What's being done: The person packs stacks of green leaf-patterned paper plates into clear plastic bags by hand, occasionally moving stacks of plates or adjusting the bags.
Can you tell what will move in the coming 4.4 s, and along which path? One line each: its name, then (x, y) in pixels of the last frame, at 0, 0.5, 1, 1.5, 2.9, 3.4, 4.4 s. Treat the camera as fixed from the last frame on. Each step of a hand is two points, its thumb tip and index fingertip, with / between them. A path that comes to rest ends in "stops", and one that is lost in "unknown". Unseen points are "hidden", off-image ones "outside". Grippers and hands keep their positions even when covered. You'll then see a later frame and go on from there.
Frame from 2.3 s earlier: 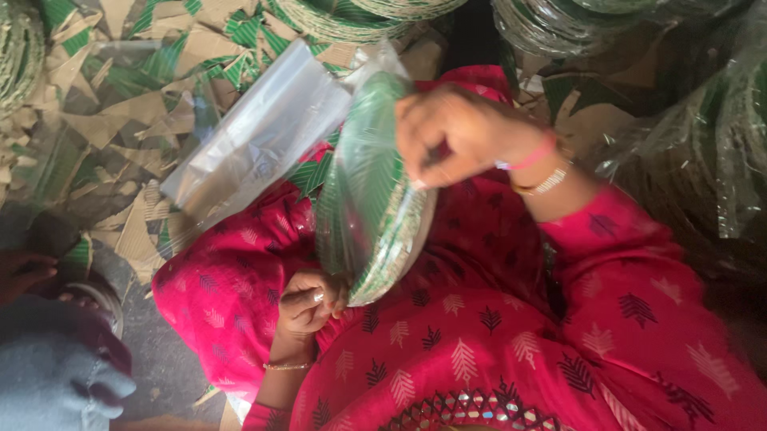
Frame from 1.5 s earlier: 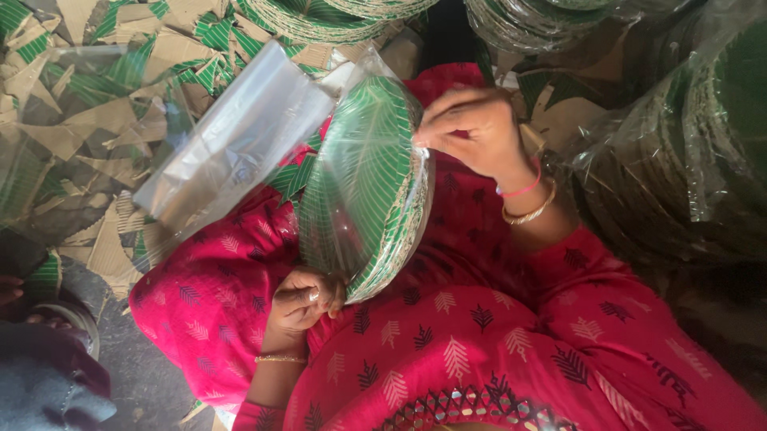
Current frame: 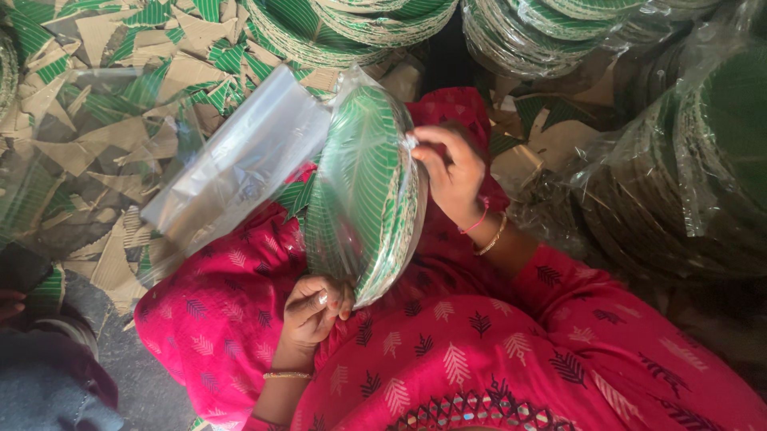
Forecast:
stack of green paper plates in a clear plastic bag: (363, 194) (367, 187) (368, 196) (370, 198) (370, 197) (377, 195) (400, 210)
left hand: (320, 294)/(331, 307) (336, 282)/(347, 296) (339, 289)/(349, 303) (348, 287)/(357, 301) (366, 280)/(375, 292) (347, 287)/(357, 298) (357, 263)/(365, 271)
right hand: (416, 143)/(420, 129) (424, 140)/(425, 129) (426, 156)/(424, 156) (444, 150)/(446, 136) (440, 174)/(438, 147) (425, 175)/(439, 160) (481, 171)/(479, 159)

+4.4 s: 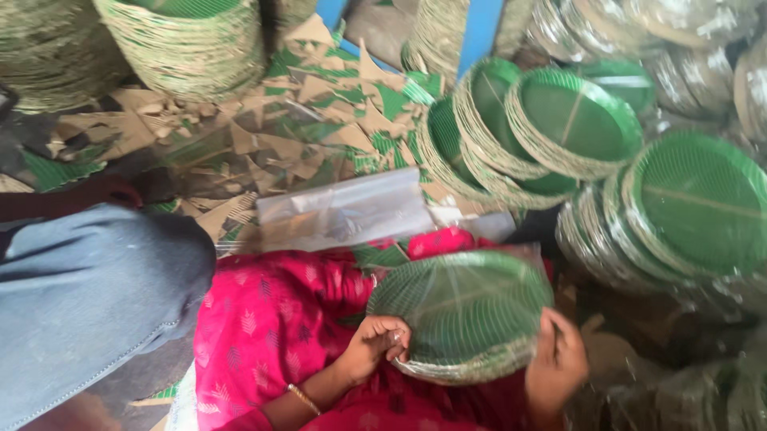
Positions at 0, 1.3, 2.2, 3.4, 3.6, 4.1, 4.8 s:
stack of green paper plates in a clear plastic bag: (463, 314) (398, 283) (441, 290) (403, 262) (394, 264) (392, 261) (379, 266)
left hand: (403, 335)/(404, 346) (458, 297)/(473, 307) (492, 343)/(502, 336) (441, 265)/(453, 258) (436, 276)/(443, 264) (441, 294)/(436, 269) (414, 312)/(407, 290)
right hand: (546, 322)/(548, 312) (402, 398)/(407, 348) (486, 334)/(503, 326) (447, 282)/(445, 271) (444, 287)/(440, 282) (433, 303)/(442, 308) (421, 315)/(428, 319)

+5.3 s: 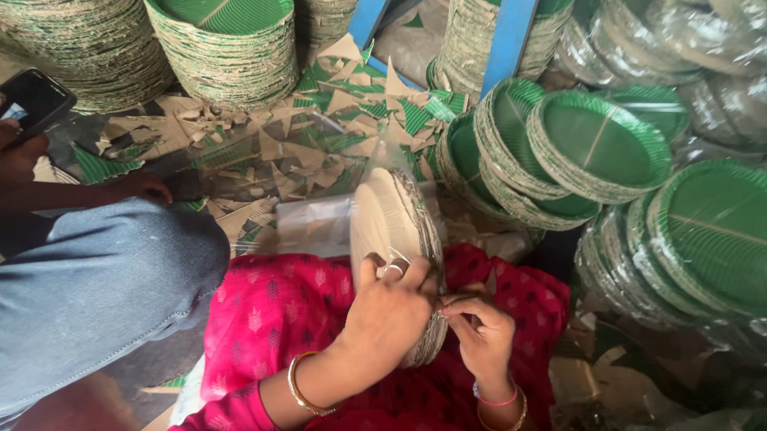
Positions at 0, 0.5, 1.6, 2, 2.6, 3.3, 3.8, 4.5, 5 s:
stack of green paper plates in a clear plastic bag: (397, 263) (403, 274) (407, 260) (407, 267) (440, 248) (446, 321) (463, 320) (443, 314) (434, 308)
left hand: (419, 298)/(425, 283) (448, 317)/(453, 305) (413, 316)/(413, 303) (408, 315)/(408, 306) (423, 326)/(430, 296) (495, 363)/(484, 311) (506, 339)/(507, 303) (481, 326)/(480, 303) (468, 291)/(464, 278)
right hand: (448, 310)/(450, 310) (464, 323)/(468, 321) (421, 295)/(427, 287) (411, 312)/(429, 301) (428, 317)/(441, 308) (492, 320)/(515, 309) (521, 306)/(533, 316) (496, 303)/(499, 293) (478, 293)/(485, 282)

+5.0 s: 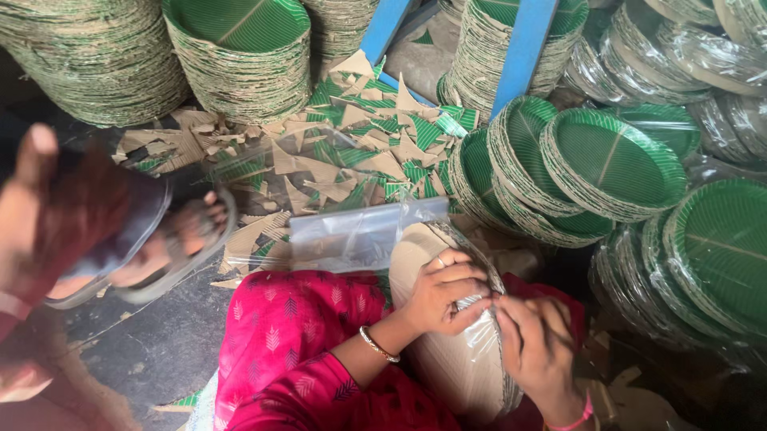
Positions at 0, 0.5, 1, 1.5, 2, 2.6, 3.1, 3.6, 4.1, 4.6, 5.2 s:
stack of green paper plates in a clear plastic bag: (455, 321) (459, 326) (461, 328) (466, 334) (452, 335) (449, 317) (458, 323) (457, 324) (458, 323) (463, 320) (450, 307)
left hand: (489, 304)/(485, 291) (502, 311)/(507, 303) (510, 347)/(514, 340) (509, 366)/(516, 356) (503, 374)/(504, 339) (518, 326)/(507, 294) (525, 343)/(514, 313) (535, 356)/(521, 331) (539, 364)/(525, 341) (532, 387)/(539, 329) (524, 360)/(519, 328)
right hand: (500, 306)/(508, 295) (476, 361)/(509, 318) (496, 379)/(523, 344) (529, 387)/(530, 366) (517, 396)/(515, 392) (541, 330)/(536, 314) (537, 346)/(555, 307) (543, 364)/(532, 338) (546, 367)/(547, 337) (547, 343)/(552, 346) (525, 367)/(535, 347)

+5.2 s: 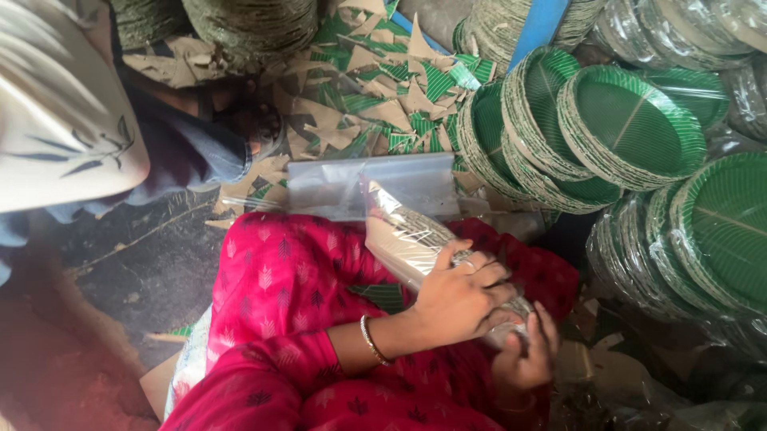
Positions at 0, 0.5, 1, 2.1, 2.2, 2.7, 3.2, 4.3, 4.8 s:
stack of green paper plates in a clear plastic bag: (446, 266) (439, 281) (453, 265) (596, 218) (734, 248) (755, 227) (692, 245) (669, 326) (669, 326)
left hand: (513, 322)/(513, 290) (504, 311)/(497, 298) (510, 315)/(504, 303) (485, 308)/(493, 291) (468, 294)/(473, 278) (426, 249)/(437, 238) (349, 183)/(352, 180) (346, 192)/(343, 174) (348, 181)/(336, 162)
right hand: (514, 330)/(527, 312) (514, 325)/(518, 315) (521, 344)/(546, 339) (560, 318)/(581, 310) (659, 324)/(713, 329) (672, 253)/(720, 237) (648, 264)/(681, 238) (394, 253)/(396, 226) (522, 250)/(548, 232)

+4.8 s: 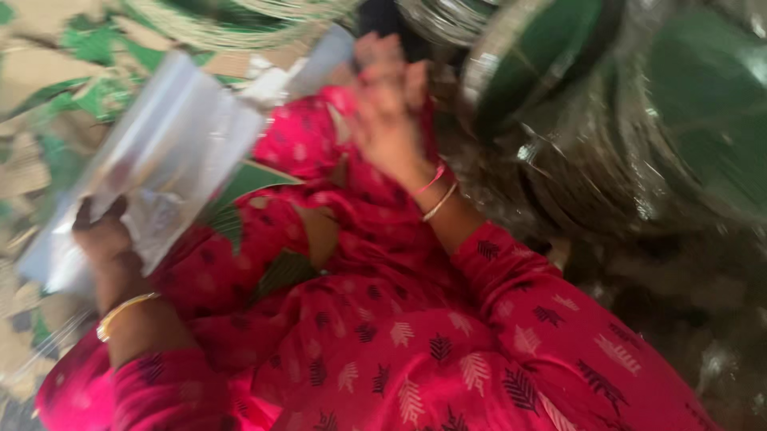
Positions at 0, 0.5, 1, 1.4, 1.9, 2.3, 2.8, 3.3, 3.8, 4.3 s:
stack of green paper plates in a clear plastic bag: (539, 60) (543, 68) outside outside outside outside hidden hidden hidden outside
left hand: (125, 199)/(90, 190) (124, 211)/(91, 204) (116, 238)/(100, 215) (133, 207)/(101, 199) (123, 210)/(91, 205) (103, 217)/(82, 211) (106, 218)/(87, 212) outside (119, 217)/(96, 213) (122, 228)/(93, 220)
right hand: (345, 117)/(348, 78) (457, 83)/(510, 56) (495, 3)/outside outside outside outside unknown

